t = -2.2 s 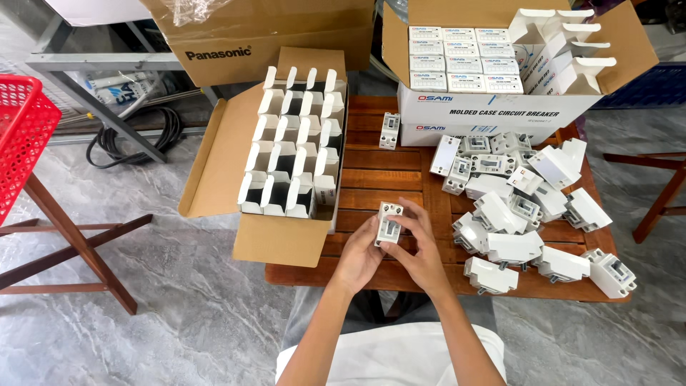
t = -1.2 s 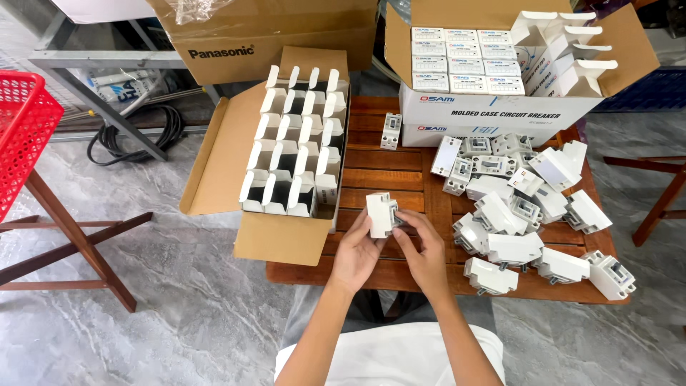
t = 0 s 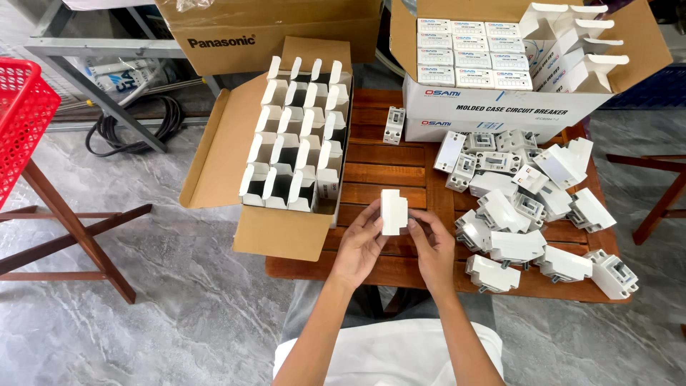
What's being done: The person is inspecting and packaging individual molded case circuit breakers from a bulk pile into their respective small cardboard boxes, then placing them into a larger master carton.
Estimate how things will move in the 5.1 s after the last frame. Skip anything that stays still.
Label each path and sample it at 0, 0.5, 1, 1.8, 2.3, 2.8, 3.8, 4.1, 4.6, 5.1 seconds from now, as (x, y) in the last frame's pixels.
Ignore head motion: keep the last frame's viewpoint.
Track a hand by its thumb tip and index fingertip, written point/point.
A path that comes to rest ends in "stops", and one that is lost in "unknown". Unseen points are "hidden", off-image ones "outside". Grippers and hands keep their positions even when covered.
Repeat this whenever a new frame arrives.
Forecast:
left hand: (382, 222)/(380, 199) (382, 220)/(381, 197) (386, 222)/(383, 198) (388, 221)/(386, 199) (394, 225)/(386, 196) (397, 229)/(394, 206) (395, 231)/(391, 215) (391, 230)/(388, 213) (386, 219)/(385, 205) (380, 221)/(378, 200)
right hand: (411, 219)/(407, 210) (417, 219)/(411, 208) (407, 226)/(414, 201) (411, 221)/(410, 204) (416, 220)/(412, 204) (422, 217)/(413, 207) (417, 222)/(413, 207) (419, 225)/(415, 210) (420, 222)/(411, 207) (422, 218)/(403, 228)

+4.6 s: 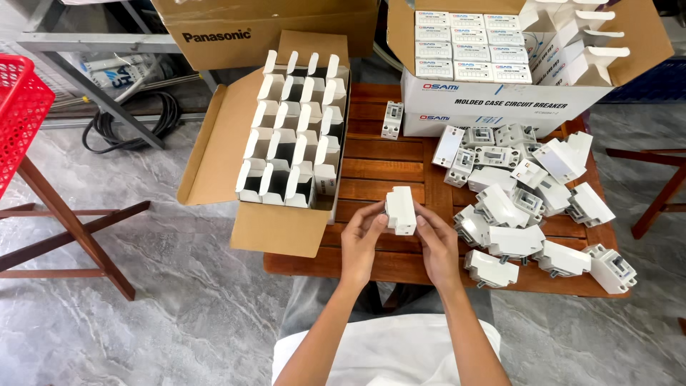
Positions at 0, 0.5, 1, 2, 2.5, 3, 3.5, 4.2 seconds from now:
white circuit breaker: (401, 210) (397, 213) (403, 211) (404, 213) (437, 209) (431, 215) (425, 220) (448, 212)
small white cardboard box: (541, 15) (541, 15) (541, 15) (541, 15) (541, 15) (541, 15) outside (391, 216)
left hand: (386, 214)/(385, 200) (380, 215)/(378, 195) (395, 219)/(386, 193) (402, 225)/(388, 196) (456, 151)/(459, 132) (570, 39)/(539, 24) outside (414, 225)/(388, 193)
right hand: (420, 217)/(411, 202) (422, 212)/(403, 223) (420, 217)/(410, 202) (392, 234)/(401, 199) (417, 214)/(417, 194) unknown

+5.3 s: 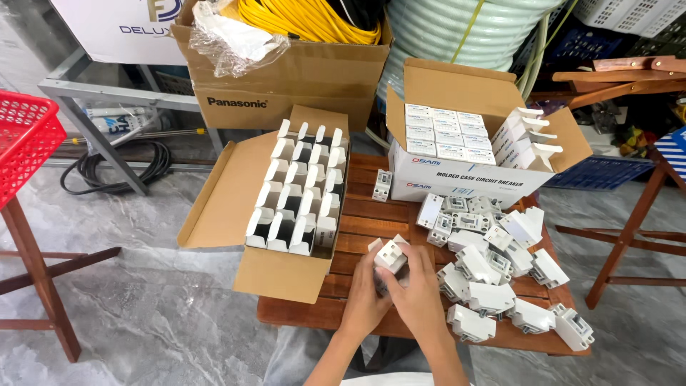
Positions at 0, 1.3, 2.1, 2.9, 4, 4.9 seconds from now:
white circuit breaker: (391, 255) (390, 270) (389, 269) (387, 268) (389, 276) (398, 274)
small white cardboard box: (385, 268) (387, 272) (390, 271) (387, 270) (392, 277) (399, 275)
small clear bag of screws: hidden hidden hidden (528, 258) (412, 273) hidden
left hand: (399, 286)/(382, 246) (402, 289)/(362, 250) (412, 293)/(369, 246) (408, 290)/(366, 245) (400, 293)/(380, 253) (391, 282)/(395, 271)
right hand: (383, 272)/(395, 246) (402, 301)/(402, 282) (522, 289)/(511, 295) (537, 263)/(536, 253) (415, 272)/(418, 271) (415, 281)/(421, 258)

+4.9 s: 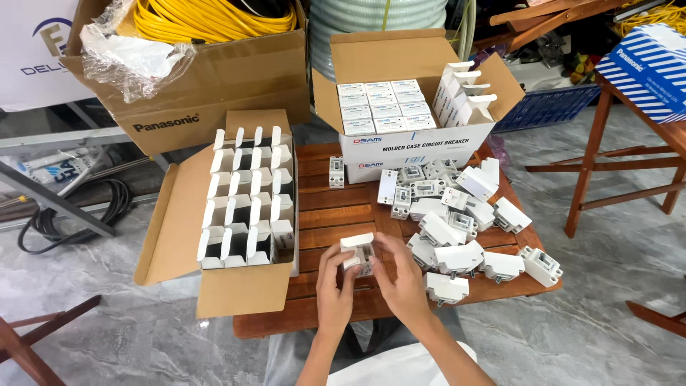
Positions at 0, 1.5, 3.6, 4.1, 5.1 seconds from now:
small white cardboard box: (358, 257) (357, 256) (430, 88) (428, 79) (428, 79)
left hand: (353, 266)/(354, 255) (350, 263)/(351, 257) (336, 260)/(350, 263) (349, 253)/(359, 253) (357, 244)/(366, 244)
right hand: (373, 260)/(375, 236) (364, 267)/(363, 259) (424, 84)/(433, 91) (449, 79)/(436, 76) (330, 175)/(350, 166)

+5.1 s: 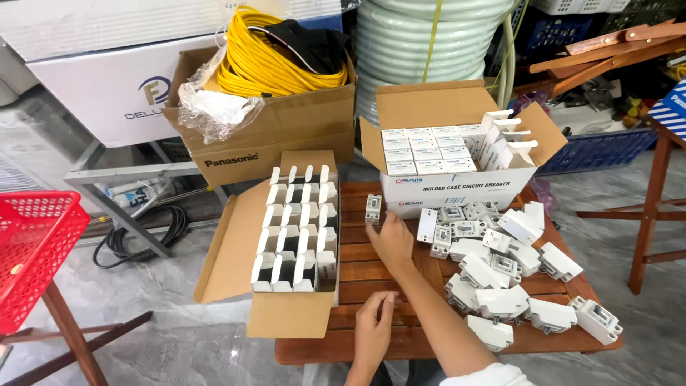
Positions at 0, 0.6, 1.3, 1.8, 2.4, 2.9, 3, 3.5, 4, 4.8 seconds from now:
white circuit breaker: (373, 208) (384, 241) (376, 269) (375, 271) (383, 271) (374, 271) stops
left hand: (391, 295)/(400, 295) (364, 285)/(366, 268) (367, 262)/(372, 252) (369, 266)/(371, 254) (382, 267)/(377, 251) (366, 262)/(374, 251) (363, 262)/(372, 251) (361, 264)/(369, 254) (367, 265)/(372, 255) (371, 265)/(375, 255)
right hand: (367, 222)/(387, 214) (375, 262)/(393, 260) (377, 282)/(387, 258) (377, 283)/(385, 255) (390, 274)/(394, 263) (386, 276)/(387, 257) (384, 276)/(385, 258) (381, 281)/(385, 258) (377, 284)/(381, 261) (377, 285)/(382, 266)

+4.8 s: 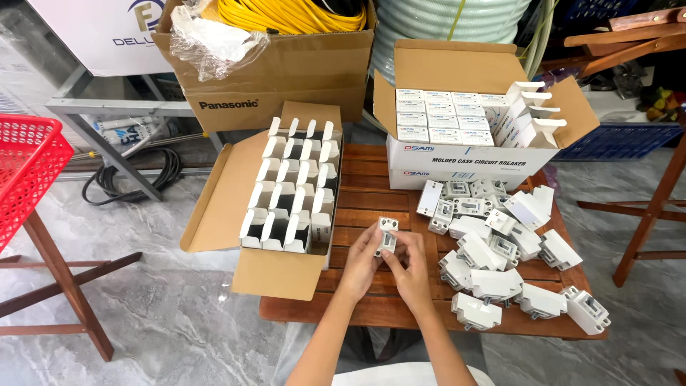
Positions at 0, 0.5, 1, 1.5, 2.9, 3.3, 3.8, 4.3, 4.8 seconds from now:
left hand: (380, 229)/(383, 219) (377, 230)/(383, 222) (371, 230)/(377, 219) (377, 235)/(377, 218) (381, 241)/(379, 222) (382, 243)/(379, 223) (376, 237)/(377, 221) (376, 237)/(377, 221) (382, 241)/(379, 223)
right hand: (384, 249)/(390, 231) (382, 250)/(382, 242) (383, 252)/(395, 229) (389, 249)/(402, 226) (400, 246)/(402, 231) (402, 248)/(402, 235) (396, 247)/(401, 227) (402, 243)/(403, 223) (401, 245)/(400, 231)

